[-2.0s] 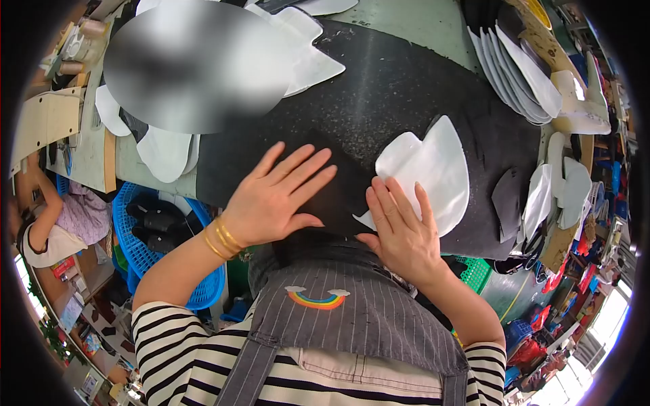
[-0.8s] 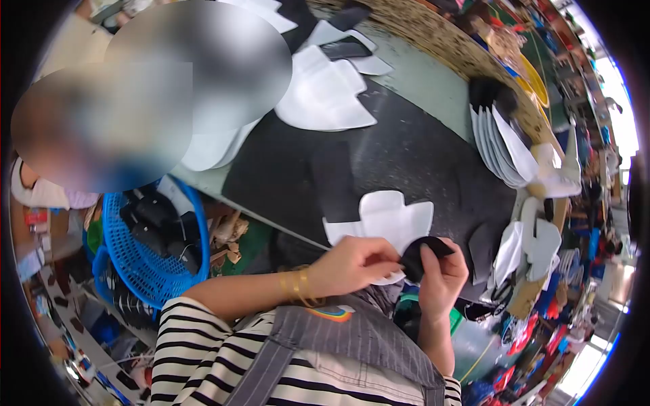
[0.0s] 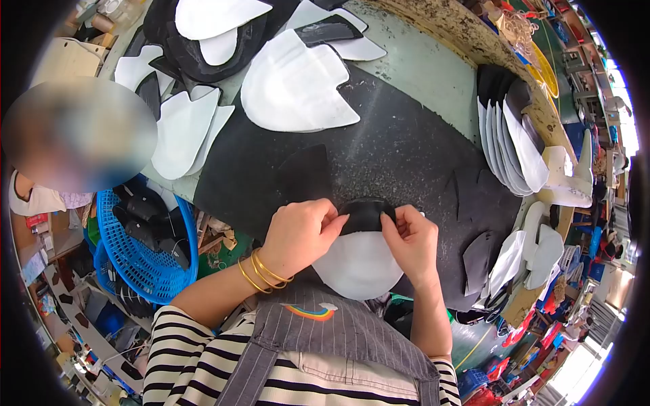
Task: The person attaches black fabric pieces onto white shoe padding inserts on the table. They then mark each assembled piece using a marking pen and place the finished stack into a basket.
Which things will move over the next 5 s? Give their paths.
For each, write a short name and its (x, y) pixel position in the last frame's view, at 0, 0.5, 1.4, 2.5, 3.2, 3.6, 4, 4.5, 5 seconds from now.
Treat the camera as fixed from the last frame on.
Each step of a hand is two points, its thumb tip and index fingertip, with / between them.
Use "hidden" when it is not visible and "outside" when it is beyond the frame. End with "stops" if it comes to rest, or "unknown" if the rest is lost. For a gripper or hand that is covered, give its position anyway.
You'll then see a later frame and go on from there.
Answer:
white shoe insert with black strap: (360, 261) (360, 261) (359, 261) (527, 154) stops
white shoe insert with black strap: (295, 85) (295, 85) (295, 85) (348, 134) (402, 226) stops
small rounded black fabric piece: (366, 216) (378, 208) (360, 212) hidden hidden hidden hidden hidden hidden
long black fabric piece: (477, 262) (477, 262) (477, 262) (473, 260) (331, 259) (317, 212) (313, 209) (325, 226) (322, 231)
left hand: (341, 219)/(329, 220) (353, 242)/(369, 209) (344, 277)/(344, 217) (329, 199)/(358, 178) (311, 252)/(323, 237) (294, 186)/(283, 165) (295, 182)/(281, 164) (317, 258)/(328, 203) (320, 274)/(333, 207)
right hand: (383, 217)/(391, 224) (378, 212)/(391, 223) (366, 242)/(373, 213) (492, 265)/(494, 264) (355, 281)/(373, 279) (340, 232)/(357, 230) (339, 230)/(354, 230) (343, 236)/(363, 229) (350, 234)/(366, 229)

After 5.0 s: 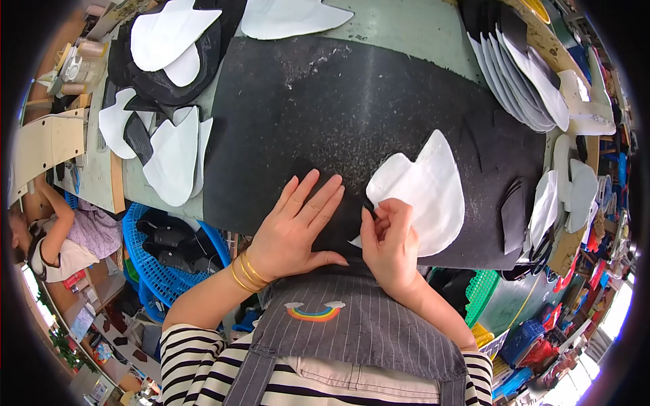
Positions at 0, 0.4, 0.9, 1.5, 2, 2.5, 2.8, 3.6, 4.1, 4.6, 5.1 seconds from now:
white shoe insert with black strap: (422, 193) (422, 193) (414, 205) (360, 228) (360, 228) (360, 228) (360, 228) (371, 230) (357, 227) (358, 241) (367, 312)
long black fabric piece: (341, 215) (342, 214) (324, 192) (307, 130) (307, 130) (307, 130) (307, 130) (305, 132) (308, 134) (309, 123) hidden
small rounded black fabric piece: hidden hidden hidden (470, 192) (377, 190) (360, 172) (363, 170) (372, 169) (354, 166) (372, 186) hidden
left hand: (343, 264)/(340, 191) (350, 267)/(353, 201) (352, 271)/(367, 247) (345, 274)/(331, 237) (338, 201)/(342, 187) (327, 173)/(312, 147) (340, 182)/(339, 151) (376, 237)/(367, 176) (355, 232)/(343, 179) (352, 195)/(354, 175) (334, 293)/(346, 309)
right hand: (365, 215)/(380, 206) (364, 229)/(375, 206) (473, 184)/(477, 167) (462, 215)/(468, 205) (391, 207)/(401, 216) (383, 187)/(398, 201) (377, 183)/(395, 199) (390, 166)/(404, 187) (365, 213)/(368, 170) (389, 204)/(403, 181) (396, 313)/(382, 316)

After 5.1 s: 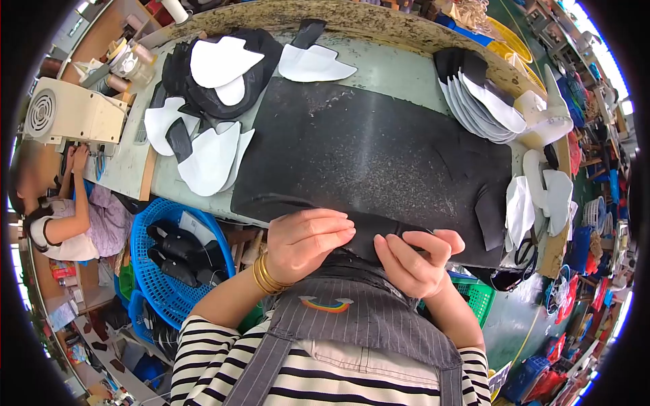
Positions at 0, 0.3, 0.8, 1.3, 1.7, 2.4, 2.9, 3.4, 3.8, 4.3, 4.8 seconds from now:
white shoe insert with black strap: (366, 238) (375, 240) (378, 216) (386, 214) (406, 184) (393, 199) (393, 194) (387, 200) (540, 74) (506, 109) (506, 109)
white shoe insert with black strap: (313, 64) (313, 64) (313, 64) (313, 64) (313, 64) (313, 64) (313, 64) (313, 64) (313, 64) (365, 65) (402, 187)
long black fabric piece: (490, 217) (490, 217) (490, 217) (490, 217) (490, 217) (490, 217) (490, 217) (490, 217) (490, 217) (485, 205) (383, 247)
left hand: (340, 233)/(350, 233) (336, 244)/(352, 223) (339, 234)/(368, 228) (345, 214)/(355, 214) (358, 209)/(359, 187) (352, 172)/(350, 187) (346, 156)/(348, 180) (348, 172)/(345, 174) (317, 86)/(299, 75) (363, 89)/(372, 77) (387, 246)/(389, 232)
right hand: (389, 254)/(378, 244) (395, 264)/(384, 261) (382, 262)/(374, 248) (417, 202)/(404, 187) (422, 215)/(428, 177) (401, 238)/(412, 200) (402, 226)/(414, 186) (406, 219)/(416, 186) (539, 97)/(537, 85) (490, 218)/(492, 215) (393, 262)/(408, 252)

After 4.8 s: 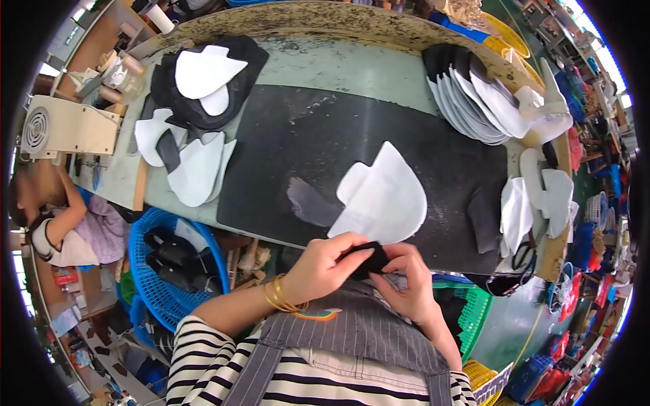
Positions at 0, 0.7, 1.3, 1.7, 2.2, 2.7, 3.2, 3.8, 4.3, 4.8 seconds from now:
white shoe insert with black strap: (384, 199) (384, 199) (384, 199) (384, 199) (384, 199) (384, 197) (336, 200) (336, 200) (336, 200) (355, 216)
long black fabric piece: (366, 258) (309, 206) (313, 210) (325, 218) (326, 222) (318, 198) (297, 168) stops
small rounded black fabric piece: hidden hidden hidden hidden hidden (446, 170) (379, 215) (336, 176) (342, 170) (351, 169)
left hand: (364, 259)/(368, 244) (282, 189)/(269, 175) (282, 191)/(275, 168) (314, 247)/(312, 194) (321, 251)/(324, 204) (329, 245)/(338, 225) (346, 250)/(341, 217) (319, 181)/(309, 187) (348, 217)/(341, 175) (357, 224)/(346, 179)
right hand: (372, 274)/(387, 265) (328, 205)/(341, 194) (326, 206)/(339, 194) (338, 212)/(348, 203) (343, 212)/(345, 194) (432, 173)/(438, 162) (375, 219)/(381, 204) (352, 173)/(364, 180) (350, 172)/(361, 180) (361, 171)/(369, 176)

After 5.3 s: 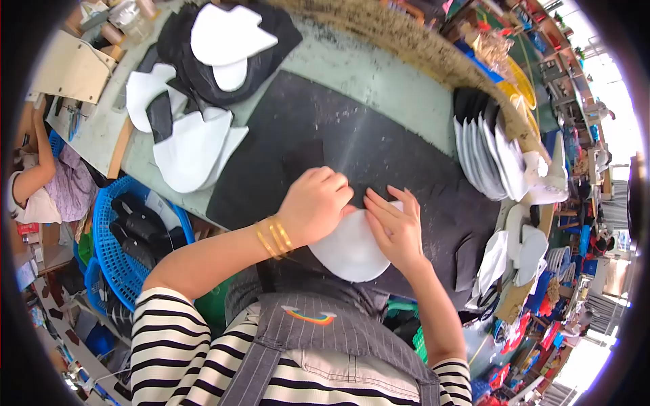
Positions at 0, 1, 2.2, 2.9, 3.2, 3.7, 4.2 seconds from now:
white shoe insert with black strap: (352, 242) (504, 162) stops
white shoe insert with black strap: (227, 35) (228, 33) (390, 218) stops
long black fabric piece: (466, 263) (463, 259) (348, 258) (313, 215) (312, 214) (323, 221) (323, 221)
left hand: (346, 218)/(351, 190) (205, 75)/(212, 44) (335, 254)/(337, 245) (289, 196)/(294, 185) (287, 198)/(295, 185) (318, 258)/(319, 200) (319, 270)/(333, 221)
right hand: (376, 218)/(377, 197) (478, 263)/(482, 262) (357, 274)/(369, 264) (337, 216)/(356, 206) (337, 216)/(354, 206) (339, 229)/(357, 220) (344, 224)/(356, 220)

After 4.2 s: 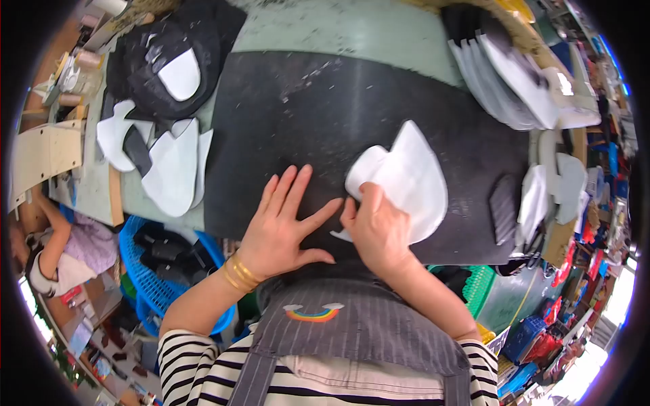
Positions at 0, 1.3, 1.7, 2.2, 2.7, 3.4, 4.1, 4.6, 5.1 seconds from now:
white shoe insert with black strap: (404, 183) (346, 224) (346, 224) (354, 224) (349, 224) (540, 69) (521, 77) stops
white shoe insert with black strap: (171, 168) (171, 168) (171, 168) (171, 168) (171, 168) (171, 168) (420, 193) stops
long black fabric piece: (325, 203) (272, 144) (272, 144) (277, 148) (273, 152) hidden hidden hidden hidden
small rounded black fabric piece: hidden (336, 176) (335, 169) (345, 166) (334, 170) hidden hidden hidden hidden
long black fabric piece: (504, 208) (504, 208) (504, 208) (504, 208) (504, 208) (504, 208) (504, 195) (427, 258) (327, 215)
left hand: (331, 260)/(333, 202) (309, 184)/(302, 184) (306, 176)/(302, 160) (352, 231)/(336, 175) (338, 233)/(322, 179) (182, 225)/(158, 203) (415, 252)/(436, 233) (333, 297)/(331, 286) (294, 206)/(284, 190)
right hand: (348, 201)/(360, 194) (360, 176)/(369, 180) (356, 171)/(367, 174) (357, 162)/(369, 173) (356, 198)/(348, 170) (571, 90)/(580, 82) (503, 216)/(506, 214) (440, 268)/(447, 266) (356, 220)/(371, 205)

